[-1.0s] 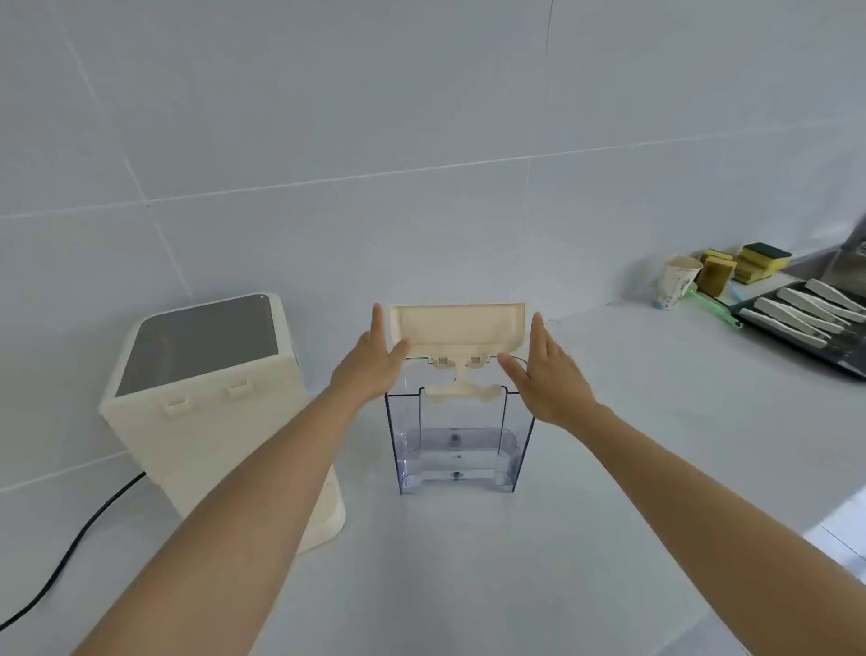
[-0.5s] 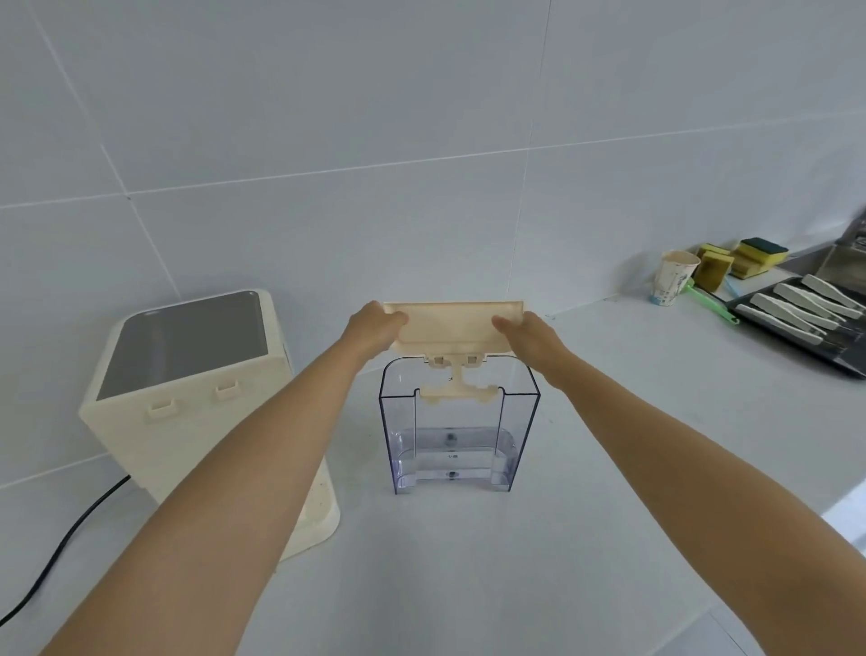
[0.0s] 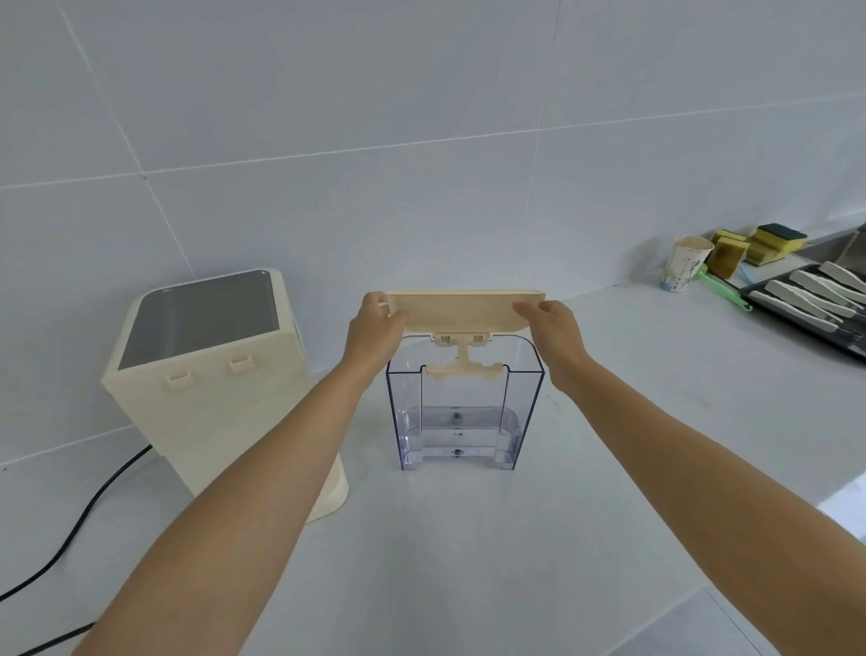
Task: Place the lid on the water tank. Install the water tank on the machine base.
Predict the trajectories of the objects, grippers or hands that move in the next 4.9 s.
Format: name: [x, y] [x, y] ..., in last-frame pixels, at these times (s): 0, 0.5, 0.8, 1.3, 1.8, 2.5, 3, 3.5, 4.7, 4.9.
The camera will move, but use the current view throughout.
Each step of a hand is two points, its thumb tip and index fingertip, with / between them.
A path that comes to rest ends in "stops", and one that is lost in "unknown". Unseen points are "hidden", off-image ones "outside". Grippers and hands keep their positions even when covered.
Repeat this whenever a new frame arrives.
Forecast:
cream plastic tank lid: [461, 311] [465, 338] [465, 348] [464, 353] [463, 353] [461, 373] [439, 373] [434, 372] [422, 365] [416, 362]
clear plastic water tank: [461, 406] [461, 406] [461, 406] [461, 406] [466, 415] [461, 438] [431, 452] [431, 443] [432, 428] [426, 428]
left hand: [405, 310]/[391, 293] [409, 372]/[378, 334] [410, 395]/[386, 353] [416, 409]/[381, 370] [446, 396]/[385, 371] [457, 345]/[428, 337] [458, 360]/[463, 345] [424, 342]/[381, 312] [426, 443]/[381, 416] [410, 436]/[366, 402]
right hand: [517, 304]/[518, 313] [519, 354]/[546, 329] [518, 382]/[540, 347] [517, 386]/[548, 352] [505, 339]/[523, 326] [482, 396]/[488, 395] [439, 416]/[447, 423] [491, 402]/[509, 362] [464, 417]/[450, 352] [459, 423]/[461, 371]

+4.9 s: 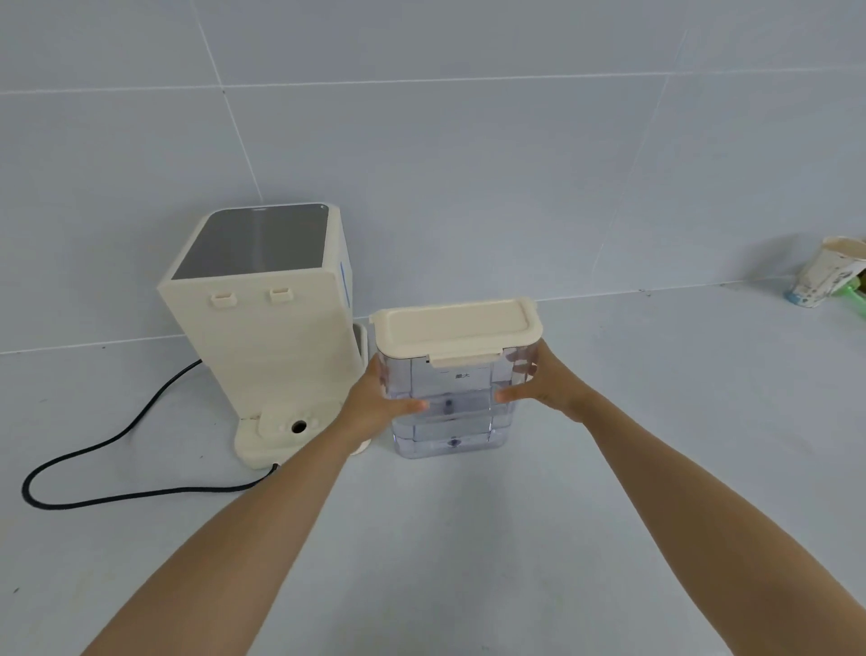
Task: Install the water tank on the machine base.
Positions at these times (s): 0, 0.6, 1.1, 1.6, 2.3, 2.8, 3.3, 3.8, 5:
cream plastic tank lid: [457, 327] [447, 337] [373, 282] [238, 206] [219, 218] [230, 246] [244, 278] [251, 293] [254, 301]
clear plastic water tank: [455, 398] [440, 405] [375, 368] [258, 321] [241, 320] [250, 338] [261, 361] [266, 370] [271, 376]
left hand: [435, 403]/[400, 357] [407, 408]/[392, 353] [330, 372]/[322, 330] [198, 315]/[193, 273] [180, 319]/[181, 286] [192, 343]/[191, 300] [207, 364]/[208, 321] [214, 377]/[215, 337] [222, 388]/[220, 343]
right hand: [491, 401]/[508, 346] [471, 422]/[501, 367] [419, 390]/[446, 327] [296, 339]/[348, 287] [287, 323]/[317, 278] [293, 344]/[321, 297] [303, 365]/[330, 320] [305, 374]/[336, 329] [303, 380]/[332, 336]

